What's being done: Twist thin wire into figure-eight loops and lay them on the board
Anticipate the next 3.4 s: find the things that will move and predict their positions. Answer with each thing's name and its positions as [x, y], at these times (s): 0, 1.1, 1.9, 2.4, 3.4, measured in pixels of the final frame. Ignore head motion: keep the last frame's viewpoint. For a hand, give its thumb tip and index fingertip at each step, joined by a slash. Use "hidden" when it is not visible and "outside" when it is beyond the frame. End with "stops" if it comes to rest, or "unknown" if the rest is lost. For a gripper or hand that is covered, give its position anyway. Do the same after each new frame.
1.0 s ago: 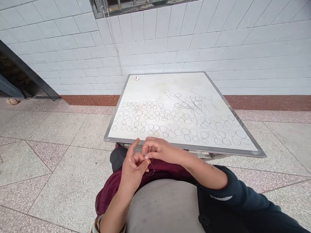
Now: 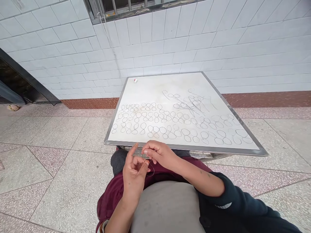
thin dark wire loop: [149, 165] [142, 161] [144, 159] [146, 156] [149, 160]
left hand: [149, 160]/[137, 144] [140, 157]/[128, 145] [139, 155]/[129, 145] [143, 158]/[139, 146] [147, 160]/[132, 146]
right hand: [145, 151]/[144, 156] [142, 160]/[142, 153] [145, 155]/[145, 157] [147, 152]/[148, 154] [148, 155]/[149, 155]

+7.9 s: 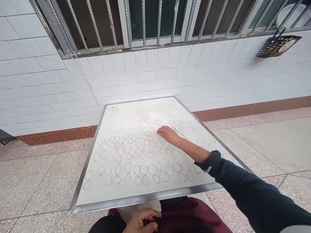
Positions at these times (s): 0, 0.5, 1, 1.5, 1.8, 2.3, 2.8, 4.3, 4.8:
thin dark wire loop: hidden hidden [159, 123] [158, 131] [146, 187] [153, 223] outside outside outside
left hand: [157, 223]/[159, 217] [148, 203]/[150, 209] [146, 199]/[149, 205] unknown
right hand: [160, 132]/[158, 134] [157, 132]/[158, 130] [158, 126]/[159, 124] [162, 129]/[161, 130] [152, 182]/[153, 181] [160, 226]/[156, 218] outside outside outside

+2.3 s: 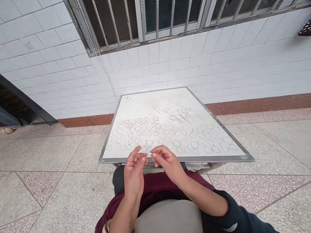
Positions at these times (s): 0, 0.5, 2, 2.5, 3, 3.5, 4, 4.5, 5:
thin dark wire loop: [149, 154] [148, 167] [148, 176] [146, 173] [146, 173] [145, 171] [142, 168] stops
left hand: [144, 157]/[139, 147] [144, 165]/[136, 152] [148, 172]/[138, 155] [149, 173]/[141, 157] [149, 175]/[140, 157] [147, 173]/[138, 157] [140, 170]/[130, 156] [138, 168]/[129, 156] [136, 169]/[127, 158]
right hand: [152, 154]/[151, 154] [150, 167]/[149, 168] [149, 171]/[145, 173] [148, 167]/[151, 171] [148, 167]/[150, 171] [147, 164]/[149, 166] [146, 160]/[145, 163] [141, 160]/[143, 161] [142, 168]/[141, 163]

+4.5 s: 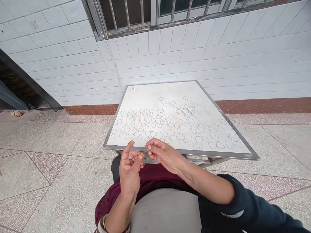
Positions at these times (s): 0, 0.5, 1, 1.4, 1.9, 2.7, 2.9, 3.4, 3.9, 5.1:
left hand: [142, 154]/[133, 142] [140, 154]/[132, 143] [141, 154]/[133, 143] [141, 154]/[134, 144] [142, 154]/[136, 144] [142, 152]/[134, 143] [142, 152]/[133, 143] [142, 152]/[135, 145] [143, 153]/[136, 144] [146, 153]/[141, 146]
right hand: [146, 146]/[147, 147] [147, 153]/[146, 149] [148, 155]/[150, 154] [148, 154]/[152, 154] [148, 153]/[150, 154] [146, 158]/[148, 150] [146, 157]/[144, 152] [148, 155]/[146, 156] [149, 153]/[150, 145] [150, 155]/[148, 156]

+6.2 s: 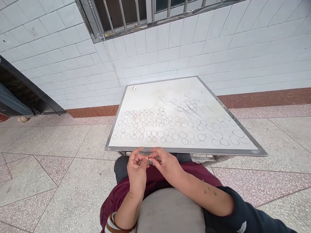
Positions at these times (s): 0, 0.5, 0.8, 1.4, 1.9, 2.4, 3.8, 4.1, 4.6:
right hand: [152, 158]/[150, 152] [154, 157]/[150, 156] [153, 158]/[148, 153] [154, 158]/[149, 156] [152, 164]/[147, 155] [152, 160]/[148, 159] [153, 159]/[150, 154] stops

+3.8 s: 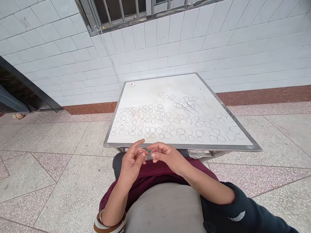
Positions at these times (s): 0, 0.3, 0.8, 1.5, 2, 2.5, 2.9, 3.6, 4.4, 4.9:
thin dark wire loop: [148, 154] [148, 154] [149, 153] [148, 155] [148, 155] [150, 154] [150, 156] [150, 158] [152, 161] [150, 161]
left hand: [145, 153]/[144, 141] [146, 153]/[146, 142] [147, 154]/[146, 143] [147, 154]/[145, 141] [147, 154]/[146, 140] [150, 154]/[145, 140] [149, 153]/[145, 142] [147, 161]/[143, 148] [152, 161]/[141, 145] [150, 159]/[143, 147]
right hand: [151, 154]/[148, 149] [150, 153]/[148, 149] [150, 152]/[148, 148] [150, 157]/[146, 155] [149, 156]/[148, 156] [150, 153]/[152, 153] [150, 153]/[151, 155] [151, 153]/[150, 154] [153, 158]/[153, 160] [153, 159]/[150, 161]

